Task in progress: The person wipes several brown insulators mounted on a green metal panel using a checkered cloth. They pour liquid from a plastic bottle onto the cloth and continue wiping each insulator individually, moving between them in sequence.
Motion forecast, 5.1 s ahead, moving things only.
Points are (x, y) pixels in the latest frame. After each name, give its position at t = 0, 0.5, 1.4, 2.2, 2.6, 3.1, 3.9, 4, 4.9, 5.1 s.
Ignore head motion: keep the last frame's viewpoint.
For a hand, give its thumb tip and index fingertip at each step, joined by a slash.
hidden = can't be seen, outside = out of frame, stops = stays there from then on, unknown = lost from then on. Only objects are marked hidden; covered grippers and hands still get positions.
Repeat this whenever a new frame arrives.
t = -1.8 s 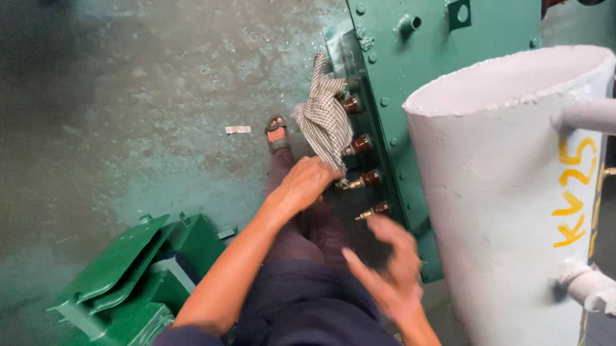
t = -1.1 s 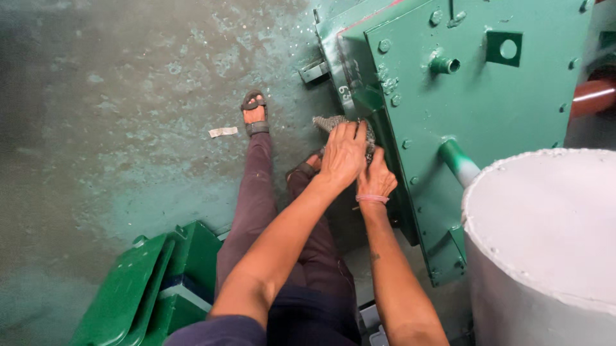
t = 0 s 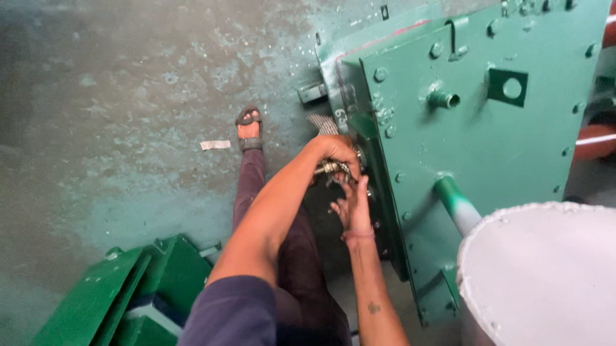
checkered cloth: (327, 130) (328, 130) (334, 126) (340, 156) (344, 158) (333, 121) (334, 136) (325, 126) (326, 133) (331, 130)
left hand: (365, 184)/(358, 180) (359, 177)/(357, 152) (277, 215)/(269, 214) (271, 208)/(262, 211) (271, 205)/(262, 205) (299, 184)/(299, 174) (273, 199)/(268, 184) (266, 207)/(263, 195) (279, 218)/(280, 213) (264, 225)/(265, 222)
right hand: (363, 181)/(345, 174) (355, 159)/(348, 150) (369, 161)/(365, 157) (372, 164)/(366, 161) (367, 160)/(364, 165) (363, 155)/(356, 164) (362, 157)/(358, 156) (360, 165)/(356, 157) (356, 170)/(352, 157) (351, 164)/(348, 171)

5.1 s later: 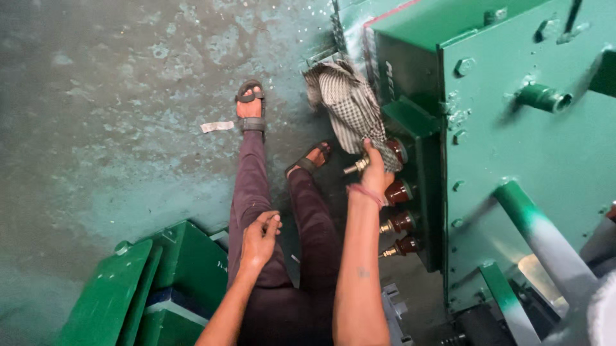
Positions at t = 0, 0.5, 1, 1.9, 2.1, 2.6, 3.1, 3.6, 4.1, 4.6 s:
checkered cloth: (348, 106) (359, 118) (356, 102) (300, 174) (294, 198) (326, 152) (321, 185) (327, 177) (327, 157) (336, 261)
left hand: (279, 216)/(279, 211) (283, 221)/(284, 217) (270, 216)/(272, 212) (338, 211)/(332, 200) (329, 198)/(324, 195) (365, 148)/(362, 134) (308, 179)/(308, 172) (377, 165)/(365, 145) (385, 130)/(380, 110) (310, 300)/(307, 272)
right hand: (373, 145)/(368, 152) (388, 134)/(384, 143) (387, 131)/(380, 134) (323, 250)/(339, 251) (333, 246)/(349, 250) (349, 210)/(362, 222) (332, 221)/(348, 235) (336, 199)/(348, 209) (362, 199)/(372, 211) (338, 291)/(351, 289)

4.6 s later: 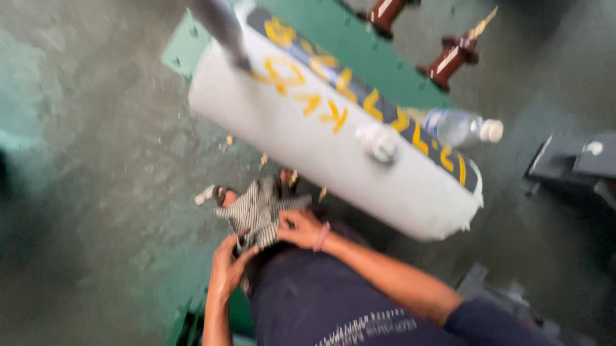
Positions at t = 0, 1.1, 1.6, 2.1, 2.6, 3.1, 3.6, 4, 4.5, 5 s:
checkered cloth: (260, 211) (334, 261) (380, 300) outside outside outside outside outside outside outside
clear plastic bottle with blue label: (452, 127) (452, 127) (452, 127) (423, 315) outside outside outside outside outside outside
white bottle cap: (492, 131) (492, 131) (471, 295) outside outside outside outside outside outside outside
left hand: (254, 246)/(244, 228) (336, 279)/(328, 274) (380, 299)/(376, 298) outside outside outside outside outside outside outside
right hand: (278, 234)/(290, 229) (415, 146)/(446, 115) (358, 105)/(359, 65) (358, 212)/(337, 199) outside outside outside outside outside outside

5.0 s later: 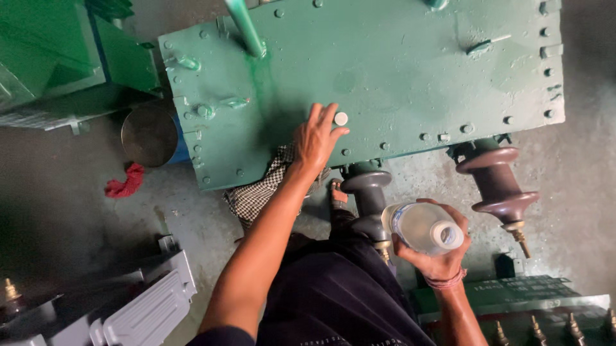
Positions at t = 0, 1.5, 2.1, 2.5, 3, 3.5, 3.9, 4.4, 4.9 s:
checkered cloth: (258, 190) (167, 221) (153, 297) (180, 274) (171, 280) (152, 261) (222, 216) (267, 179) (295, 207)
clear plastic bottle with blue label: (422, 227) (254, 307) (196, 331) (214, 333) (189, 334) (165, 298) (275, 284) (391, 229) (345, 189)
white bottle cap: (341, 118) (341, 118) (341, 118) (341, 118) (341, 118) (341, 118) (341, 118) (328, 139) (312, 164)
left hand: (345, 132)/(333, 106) (167, 222)/(177, 219) (191, 274)/(176, 245) (196, 246)/(204, 217) (172, 248)/(176, 220) (123, 260)/(140, 237) (174, 175)/(201, 175) (355, 126)/(346, 105) (314, 179)/(309, 157)
right hand: (395, 237)/(430, 204) (307, 268)/(317, 216) (269, 277)/(258, 223) (281, 280)/(287, 212) (261, 272)/(266, 213) (242, 261)/(222, 214) (309, 261)/(324, 220) (382, 236)/(417, 200) (349, 200)/(365, 161)

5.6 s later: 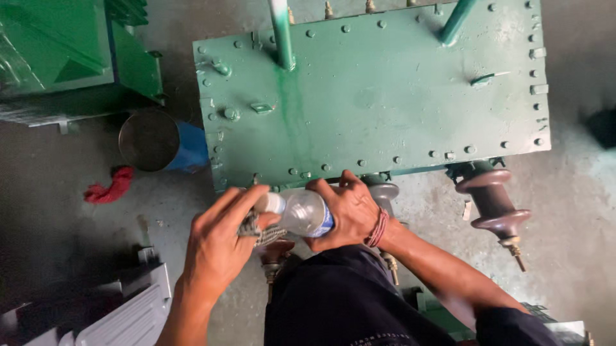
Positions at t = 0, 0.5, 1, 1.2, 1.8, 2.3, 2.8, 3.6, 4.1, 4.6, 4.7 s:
checkered cloth: (262, 231) (222, 217) (157, 309) (139, 332) (253, 329) (313, 279) (356, 254) (319, 229) (342, 237) (324, 216) (346, 233)
clear plastic bottle with blue label: (306, 213) (269, 245) (308, 70) (315, 87) (285, 145) stops
white bottle cap: (264, 203) (241, 250) (350, 21) hidden hidden hidden hidden hidden hidden hidden hidden
left hand: (271, 218)/(263, 186) (234, 274)/(228, 243) outside/(108, 338) outside (242, 337)/(252, 345) (297, 253)/(275, 246) (282, 232)/(258, 230) (243, 216)/(231, 234) (270, 215)/(236, 239) (245, 211)/(235, 231) (258, 217)/(232, 240)
right hand: (316, 242)/(311, 191) (310, 267)/(273, 227) (318, 92)/(351, 39) (335, 88)/(353, 46) (340, 268)/(334, 229) (350, 286)/(345, 277) (362, 232)/(357, 230) (326, 215)/(324, 214) (348, 207)/(342, 202) (342, 201)/(335, 197) (337, 205)/(332, 200)

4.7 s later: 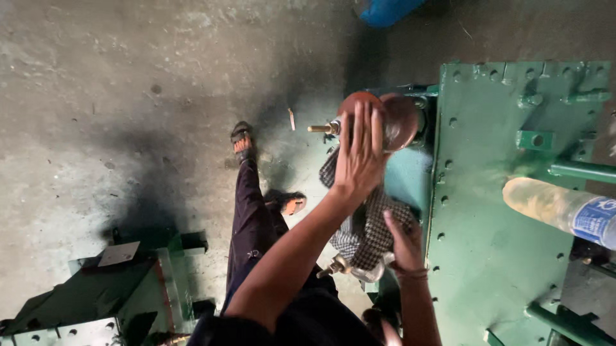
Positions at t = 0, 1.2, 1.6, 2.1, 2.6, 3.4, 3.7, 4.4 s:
checkered cloth: (364, 226) (375, 215) (334, 213) (318, 208) (319, 205) (313, 202) (308, 205) (301, 204)
left hand: (397, 129)/(373, 91) (352, 149)/(346, 136) (350, 143)/(359, 115) (333, 122)/(333, 102) (332, 138)/(340, 112) (322, 137)/(325, 122) (319, 149)/(323, 124) (323, 148)/(327, 137)
right hand: (388, 215)/(385, 205) (379, 230)/(379, 219) (333, 225)/(336, 208) (325, 215)/(328, 200) (321, 224)/(323, 207) (320, 211)/(323, 200) (310, 216)/(315, 202) (302, 208)/(304, 197)

